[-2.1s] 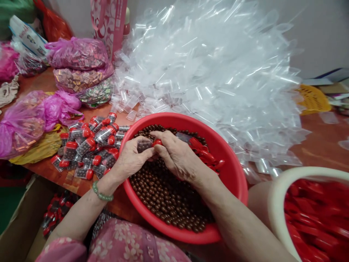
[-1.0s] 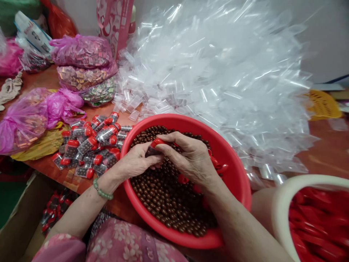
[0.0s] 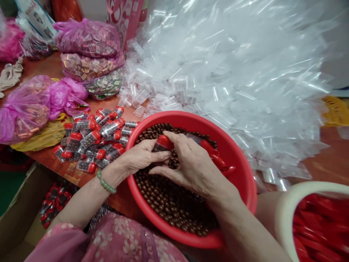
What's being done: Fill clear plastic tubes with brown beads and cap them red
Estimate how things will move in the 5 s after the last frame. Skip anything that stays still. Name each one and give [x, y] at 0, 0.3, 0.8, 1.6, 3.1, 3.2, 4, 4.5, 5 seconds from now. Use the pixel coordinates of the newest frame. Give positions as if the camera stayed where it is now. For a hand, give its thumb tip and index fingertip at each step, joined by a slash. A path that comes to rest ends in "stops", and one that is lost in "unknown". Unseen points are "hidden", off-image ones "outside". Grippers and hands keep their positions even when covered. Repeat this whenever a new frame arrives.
clear plastic tube of brown beads: [159, 148] [157, 149] [138, 148] hidden hidden hidden hidden hidden hidden
red plastic cap: [165, 142] [161, 142] [144, 141] hidden hidden hidden hidden hidden hidden
clear plastic tube of brown beads: [194, 138] hidden hidden [190, 136] [163, 132] [163, 137] [168, 161] [165, 156] [175, 162]
left hand: [183, 155]/[170, 159] [181, 159]/[169, 158] [146, 149]/[146, 145] [116, 107]/[117, 103] [151, 150]/[155, 138] [154, 163]/[157, 145] [164, 162]/[172, 154] [170, 162]/[173, 155] [174, 169]/[178, 165]
right hand: [152, 163]/[159, 135] [153, 156]/[155, 137] [158, 158]/[161, 129] [188, 139]/[188, 138] [151, 135]/[158, 133] [149, 138]/[158, 140] [159, 155]/[163, 161] [171, 152]/[166, 154] [176, 174]/[177, 163]

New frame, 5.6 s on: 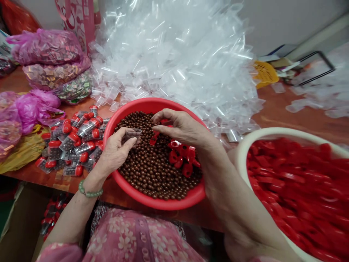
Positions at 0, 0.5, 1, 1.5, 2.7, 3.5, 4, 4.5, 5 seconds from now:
clear plastic tube of brown beads: [131, 135] [132, 137] [134, 141] [127, 138] [133, 142] [134, 143] [130, 143] [127, 142] [127, 140]
red plastic cap: [154, 138] [151, 139] [145, 134] [140, 137] [134, 135] [136, 136] [132, 135] [129, 134] [128, 134]
red plastic cap: [165, 122] [161, 120] [151, 117] [149, 119] [147, 129] [146, 131] [148, 124] [148, 124] hidden
left hand: [137, 139]/[139, 135] [139, 141]/[140, 136] [145, 144]/[140, 141] [141, 140]/[133, 137] [147, 150]/[148, 143] [146, 148]/[150, 142] [146, 146]/[145, 145] [140, 143]/[140, 145] [140, 142]/[139, 146]
right hand: [153, 129]/[154, 126] [153, 140]/[150, 141] [145, 120]/[144, 116] [143, 123]/[141, 114] [138, 136]/[134, 121] [138, 140]/[135, 120] [130, 152]/[127, 129] [127, 153]/[124, 128] [125, 151]/[127, 132]

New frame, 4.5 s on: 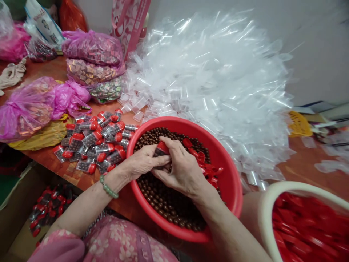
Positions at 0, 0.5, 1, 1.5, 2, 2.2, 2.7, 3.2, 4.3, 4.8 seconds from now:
clear plastic tube of brown beads: [159, 154] [158, 152] [159, 153] [165, 153] [169, 158] [167, 158] [165, 157] [164, 158] [162, 153] [161, 155]
red plastic cap: [162, 147] [161, 147] [163, 147] [177, 147] [174, 150] [174, 149] [173, 149] [171, 153] [168, 145] [166, 149]
left hand: [181, 161]/[172, 162] [181, 160]/[170, 162] [184, 160]/[172, 161] [179, 160]/[177, 160] [178, 145]/[174, 166] [177, 145]/[173, 166] [179, 163]/[179, 161] [178, 166]/[176, 165] [176, 160]/[174, 158] [174, 162]/[170, 163]
right hand: [153, 165]/[159, 140] [152, 162]/[160, 144] [154, 163]/[159, 148] [179, 146]/[174, 145] [173, 153]/[169, 152] [173, 152]/[168, 152] [175, 150]/[166, 142] [174, 153]/[166, 148] [171, 147]/[166, 141] [169, 150]/[163, 147]

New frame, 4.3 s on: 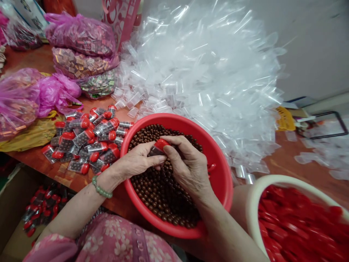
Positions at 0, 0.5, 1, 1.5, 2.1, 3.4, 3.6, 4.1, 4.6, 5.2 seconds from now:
red plastic cap: [162, 145] [159, 149] [157, 146] [154, 149] hidden hidden hidden hidden hidden hidden
clear plastic tube: hidden hidden hidden hidden hidden hidden [153, 104] [166, 145] hidden hidden
clear plastic tube: hidden hidden hidden hidden hidden hidden hidden [200, 142] [188, 153] [177, 163]
left hand: [169, 160]/[168, 158] [167, 162]/[164, 162] [174, 159]/[164, 162] [174, 154]/[164, 162] [105, 131]/[101, 119] [142, 105]/[139, 104] [163, 104]/[158, 104] [186, 136]/[176, 141] [150, 139]/[154, 130] [154, 137]/[150, 144]
right hand: [165, 147]/[160, 140] [163, 150]/[157, 146] [148, 163]/[156, 139] [147, 163]/[152, 142] [178, 144]/[172, 138] [208, 138]/[203, 134] [202, 138]/[205, 125] [179, 147]/[177, 135] [163, 146]/[160, 150] [169, 173]/[156, 160]

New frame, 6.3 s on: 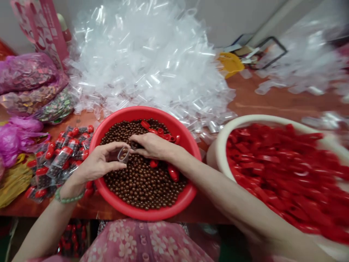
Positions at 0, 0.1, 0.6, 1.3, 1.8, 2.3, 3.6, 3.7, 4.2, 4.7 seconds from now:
clear plastic tube: [123, 154] [123, 155] [121, 147] [116, 148] [116, 150] [114, 151] [119, 159] [119, 160] [121, 158] [119, 157]
red plastic cap: hidden hidden [146, 126] [138, 131] [128, 150] [128, 147] [119, 148] stops
left hand: [129, 167]/[132, 149] [129, 166]/[130, 147] [128, 155]/[124, 140] [128, 152]/[124, 145] [131, 149]/[128, 147] [131, 149]/[129, 147] [134, 171]/[133, 164] [135, 172]/[133, 166] [136, 168]/[133, 165] [134, 166]/[130, 165]
right hand: [135, 150]/[131, 147] [133, 149]/[130, 147] [149, 126]/[149, 126] [140, 132]/[134, 131] [133, 152]/[135, 146] [133, 152]/[126, 145] [123, 150]/[116, 144] [121, 150]/[115, 146] [125, 147]/[123, 142] [124, 149]/[120, 145]

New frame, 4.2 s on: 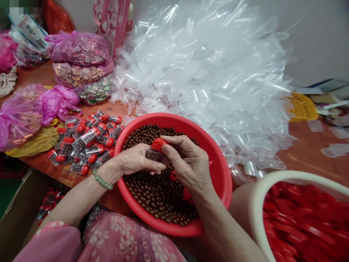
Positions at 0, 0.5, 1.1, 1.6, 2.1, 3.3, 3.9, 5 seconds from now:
clear plastic tube: [154, 154] [151, 152] [151, 152] [149, 158] [143, 164] hidden hidden hidden
red plastic cap: [159, 145] [155, 144] [154, 139] [152, 146] [147, 153] hidden hidden hidden
left hand: [171, 170]/[162, 166] [168, 167]/[158, 165] [147, 126]/[164, 151] [151, 139]/[159, 153] [147, 146]/[148, 156] [150, 152]/[155, 144] [170, 155]/[171, 143] [163, 154]/[163, 145]
right hand: [163, 146]/[160, 140] [159, 147]/[156, 142] [139, 162]/[151, 134] [140, 163]/[149, 143] [134, 168]/[143, 145] [154, 154]/[150, 142] [167, 152]/[163, 144] [183, 175]/[172, 177]

